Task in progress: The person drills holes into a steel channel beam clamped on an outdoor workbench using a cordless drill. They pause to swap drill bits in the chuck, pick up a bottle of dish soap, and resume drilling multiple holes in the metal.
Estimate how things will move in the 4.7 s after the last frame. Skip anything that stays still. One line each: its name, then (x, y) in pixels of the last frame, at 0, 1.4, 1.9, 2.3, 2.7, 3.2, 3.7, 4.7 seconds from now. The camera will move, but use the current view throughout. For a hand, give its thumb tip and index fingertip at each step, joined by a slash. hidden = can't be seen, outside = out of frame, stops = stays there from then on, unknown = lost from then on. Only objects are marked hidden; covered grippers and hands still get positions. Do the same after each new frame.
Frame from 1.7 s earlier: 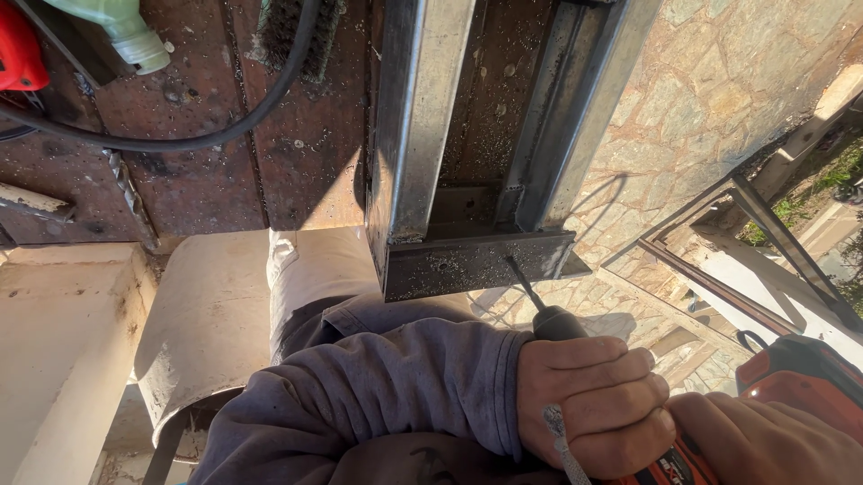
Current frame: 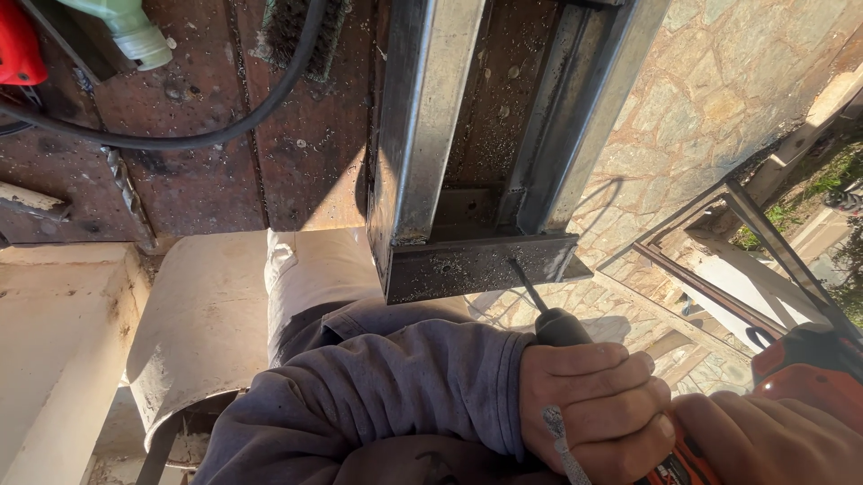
orange and black cordless drill: (667, 454) (658, 459) (659, 459) (667, 457) (656, 412) outside (641, 407) (434, 351)
thin drill bit: (527, 286) (525, 288) (526, 285) (529, 286) (535, 277) (526, 332) (665, 290) (434, 304)
left hand: (655, 424)/(668, 417) (658, 436)/(679, 422) (657, 431)/(673, 420) (650, 439)/(672, 424) (628, 390)/(637, 370) outside (502, 473)/(511, 437) (475, 327)/(520, 242)

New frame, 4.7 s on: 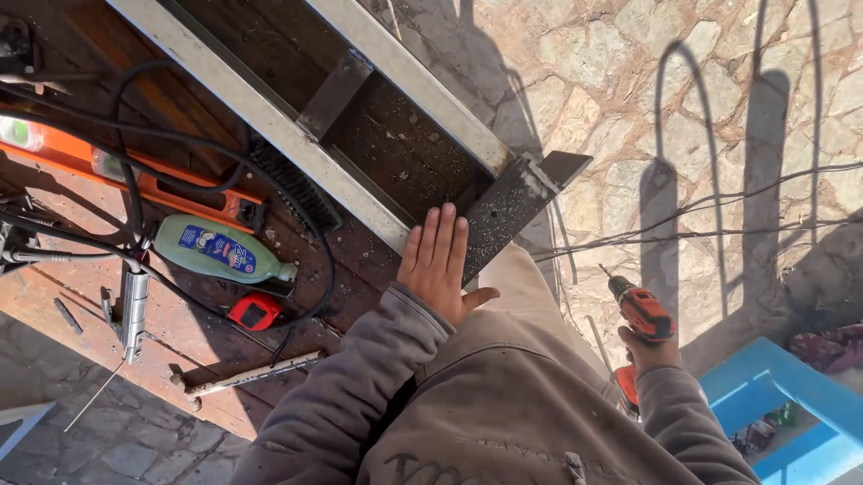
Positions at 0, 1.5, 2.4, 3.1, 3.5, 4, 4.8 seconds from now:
orange and black cordless drill: (643, 313) (649, 281) outside outside (677, 390) (602, 218) (543, 195)
thin drill bit: (605, 271) (614, 196) (574, 467) (387, 423) (659, 234) (561, 194) (532, 208)
left hand: (502, 295)/(464, 219) (465, 299)/(444, 237) outside/(652, 458) (380, 415)/(373, 410) (402, 360)/(391, 347) (392, 355)/(372, 345) (381, 379)/(366, 386)
right hand: (619, 330)/(624, 319) (622, 299)/(628, 294) unknown

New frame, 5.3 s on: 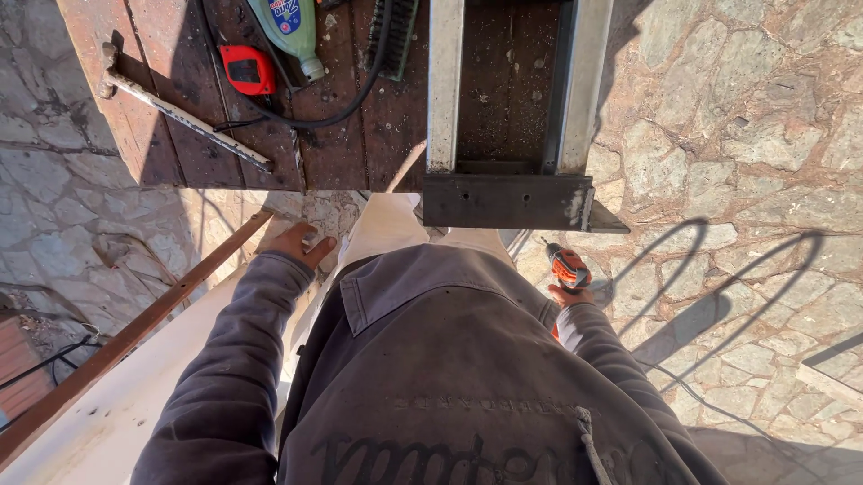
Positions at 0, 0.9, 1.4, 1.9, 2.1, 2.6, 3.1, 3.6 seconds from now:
orange and black cordless drill: (568, 268) (591, 256) (704, 377) (442, 422) (405, 366) (411, 340) (415, 328) (427, 315)
thin drill bit: (545, 241) (570, 222) (493, 238) (288, 283) (241, 274) (273, 222) (313, 220) (319, 214)
left hand: (336, 242)/(312, 230) (338, 235)/(320, 238) (383, 228)/(384, 217) (221, 458)/(303, 373) (238, 371)/(266, 341) (329, 309)/(347, 291) (376, 245)/(388, 241) (344, 263)/(356, 222)
right hand: (546, 286)/(556, 282) (567, 273)/(579, 264) (710, 327)/(715, 312) (465, 396)/(464, 361) (408, 352)/(405, 321) (415, 281)/(403, 268) (418, 314)/(412, 286) (420, 313)/(418, 282)

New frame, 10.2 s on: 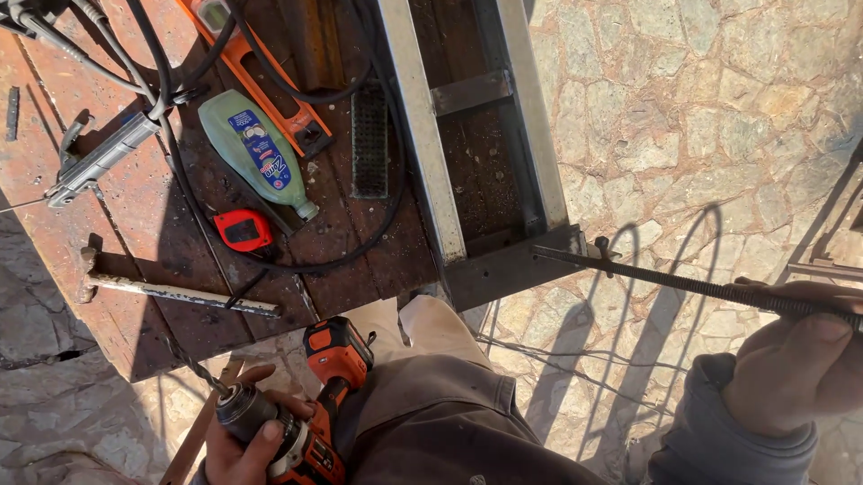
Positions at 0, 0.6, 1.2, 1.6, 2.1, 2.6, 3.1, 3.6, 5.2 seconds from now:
orange and black cordless drill: (299, 445) (295, 446) (307, 424) (316, 417) (314, 404) (320, 409) (327, 417) (313, 440) outside
thin drill bit: (193, 365) (205, 375) (224, 330) (226, 330) (226, 326) (227, 327) (221, 452) (203, 481) outside
long threaded rod with cross handle: (728, 292) (599, 225) (588, 239) (580, 263) (556, 265) (518, 195) (210, 122) (186, 162) (186, 162)
left hand: (273, 417)/(264, 369) (273, 446)/(271, 395) (288, 408)/(274, 367) (300, 405)/(280, 365) (297, 397)/(282, 360) (308, 407)/(290, 357) (310, 439)/(292, 408) (304, 464)/(280, 422) outside/(512, 440)
right hand: (827, 334)/(810, 306) (577, 220)/(591, 207) (543, 238)/(547, 222) (532, 257)/(542, 233) (518, 261)/(525, 229) (518, 147)/(526, 148) (199, 70)/(226, 81) (213, 73)/(228, 56) outside/(522, 457)

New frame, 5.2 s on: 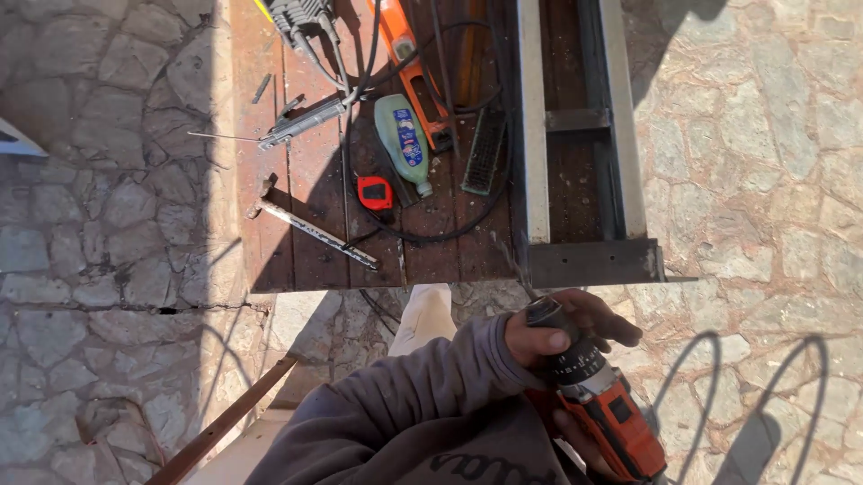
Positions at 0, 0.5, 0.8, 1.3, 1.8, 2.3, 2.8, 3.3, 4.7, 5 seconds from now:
orange and black cordless drill: (607, 411) (535, 411) (545, 402) (553, 397) (553, 400) (549, 392) (610, 433) (616, 443) (593, 467) (597, 467)
thin drill bit: (523, 282) (470, 359) (497, 344) (433, 267) (443, 238) stops
thick drill bit: (402, 260) (402, 260) (402, 260) (402, 260) (402, 260) (414, 249) (526, 309) (551, 305) (578, 320) (588, 330)
left hand: (559, 334)/(603, 310) (506, 340)/(506, 344) (430, 364)/(435, 365) (446, 267)/(443, 281) (434, 253)/(417, 235) (424, 268)/(415, 264) (517, 306)/(535, 301) (541, 305)/(560, 300) (572, 343)/(576, 344) (585, 346)/(597, 340)
right hand: (576, 447)/(580, 423) (528, 397)/(528, 367) (534, 404)/(532, 380) (544, 405)/(548, 372) (542, 406)/(556, 372) (541, 404)/(551, 367) (536, 424)/(551, 408) (567, 354)/(564, 349) (558, 387)/(555, 361) (575, 377)/(562, 352)

